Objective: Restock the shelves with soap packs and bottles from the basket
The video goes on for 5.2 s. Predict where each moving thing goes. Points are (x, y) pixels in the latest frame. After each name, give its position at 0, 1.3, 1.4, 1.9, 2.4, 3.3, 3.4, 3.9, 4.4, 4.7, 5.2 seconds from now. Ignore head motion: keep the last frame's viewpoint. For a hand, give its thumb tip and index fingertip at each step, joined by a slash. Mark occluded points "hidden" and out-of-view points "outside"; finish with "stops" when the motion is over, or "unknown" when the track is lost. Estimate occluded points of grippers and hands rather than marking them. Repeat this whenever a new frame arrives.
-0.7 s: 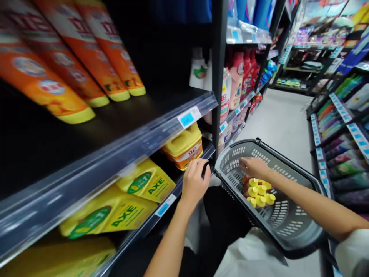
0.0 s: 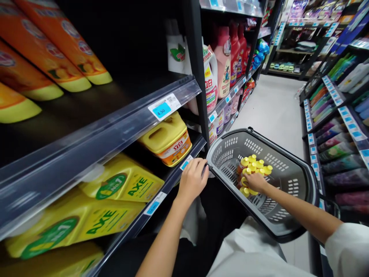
orange dish soap bottle with yellow cap: (245, 185) (85, 133) (78, 132) hidden outside outside outside outside outside outside outside
left hand: (206, 166)/(208, 162) (161, 164)/(157, 157) (157, 162)/(153, 157) outside (25, 210)/outside (40, 200)/outside (38, 201)/outside (47, 198)/outside (65, 183)/(30, 168) (118, 175)/(87, 163) (185, 162)/(178, 153)
right hand: (245, 181)/(246, 178) (111, 98)/(137, 91) (106, 107)/(130, 94) unknown

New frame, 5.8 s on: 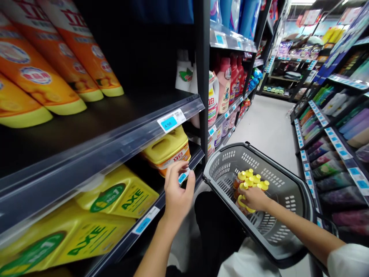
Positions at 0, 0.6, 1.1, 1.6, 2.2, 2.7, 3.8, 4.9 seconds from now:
orange dish soap bottle with yellow cap: (244, 203) (221, 144) (176, 131) (112, 52) (84, 43) (78, 43) (70, 42) (64, 49)
left hand: (191, 171)/(189, 164) (209, 174)/(198, 158) (186, 163)/(177, 156) (157, 171)/(123, 154) (147, 174)/(135, 156) (150, 171)/(142, 155) (152, 171)/(145, 157) (180, 172)/(174, 161)
right hand: (243, 199)/(243, 196) (225, 112)/(224, 106) (171, 84)/(184, 82) (51, 27)/(100, 51) (62, 44)/(76, 40) (101, 96)/(99, 76) (92, 100)/(97, 83) (237, 167)/(235, 165)

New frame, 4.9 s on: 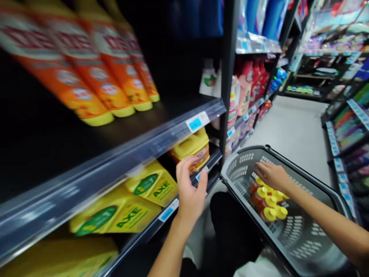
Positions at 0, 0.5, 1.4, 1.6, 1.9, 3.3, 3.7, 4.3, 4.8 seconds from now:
orange dish soap bottle with yellow cap: hidden (268, 213) (267, 209) (272, 187) (263, 170) (164, 52) (149, 59) (145, 59) (145, 58)
left hand: (203, 170)/(198, 160) (246, 207)/(248, 198) (247, 210)/(248, 199) (247, 209)/(248, 197) (249, 198)/(236, 174) (186, 193)/(178, 174) (171, 189)/(163, 171) (173, 183)/(167, 167) (169, 183)/(166, 166)
right hand: (257, 171)/(254, 169) (267, 201)/(268, 198) (269, 205)/(271, 202) (272, 182)/(269, 172) (279, 158)/(278, 142) (149, 66)/(164, 66) (148, 82)/(154, 71) (144, 82)/(151, 70) (150, 77)/(154, 79)

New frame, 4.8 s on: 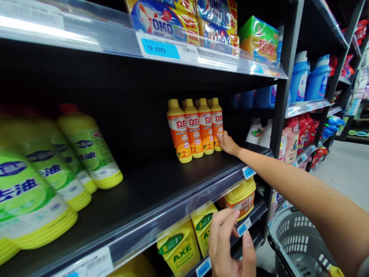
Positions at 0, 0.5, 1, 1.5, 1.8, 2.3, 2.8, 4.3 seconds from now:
orange dish soap bottle with yellow cap: hidden hidden hidden hidden outside outside outside (229, 177)
left hand: (240, 231)/(240, 213) (241, 230)/(241, 214) (243, 223)/(244, 208) (257, 226)/(258, 213) (262, 228)/(264, 214) (268, 232)/(269, 218) (271, 234)/(272, 221) (238, 215)/(237, 197)
right hand: (216, 134)/(218, 134) (215, 135)/(218, 135) (219, 132)/(223, 128) (313, 223)/(308, 209) outside outside outside (220, 149)/(225, 154)

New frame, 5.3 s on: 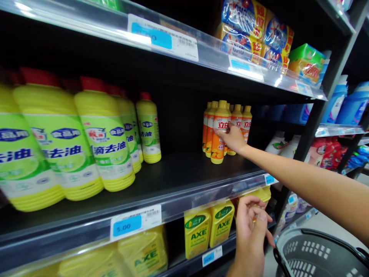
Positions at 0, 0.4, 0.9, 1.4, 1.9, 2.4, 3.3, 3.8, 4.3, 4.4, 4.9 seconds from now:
orange dish soap bottle with yellow cap: hidden hidden hidden outside outside outside outside (332, 255) (301, 208) (287, 199) (269, 171)
left hand: (265, 209)/(258, 201) (266, 209)/(259, 202) (286, 226)/(276, 220) outside outside outside outside/(366, 251) (355, 209)/(321, 211) (312, 214)/(300, 205) (299, 205)/(288, 197) (275, 196)/(259, 177)
right hand: (214, 130)/(221, 131) (215, 135)/(223, 131) (335, 235)/(328, 226) outside outside outside outside/(342, 268) outside/(312, 263) unknown

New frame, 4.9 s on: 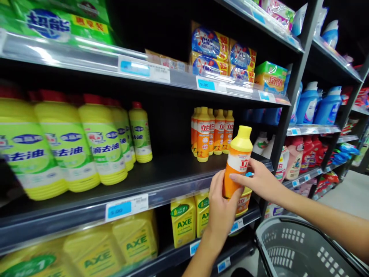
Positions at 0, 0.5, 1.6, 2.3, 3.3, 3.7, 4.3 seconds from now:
orange dish soap bottle with yellow cap: (237, 163) (230, 134) (215, 135) (207, 147) stops
orange dish soap bottle with yellow cap: hidden hidden hidden hidden outside outside (327, 253)
left hand: (240, 183)/(230, 169) (217, 181)/(210, 163) (215, 176)/(213, 166) (229, 186)/(229, 178) outside outside outside/(294, 253)
right hand: (230, 174)/(230, 165) (224, 135)/(227, 134) (211, 149)/(215, 144) (227, 157)/(227, 147) outside outside (332, 239)/(320, 214)

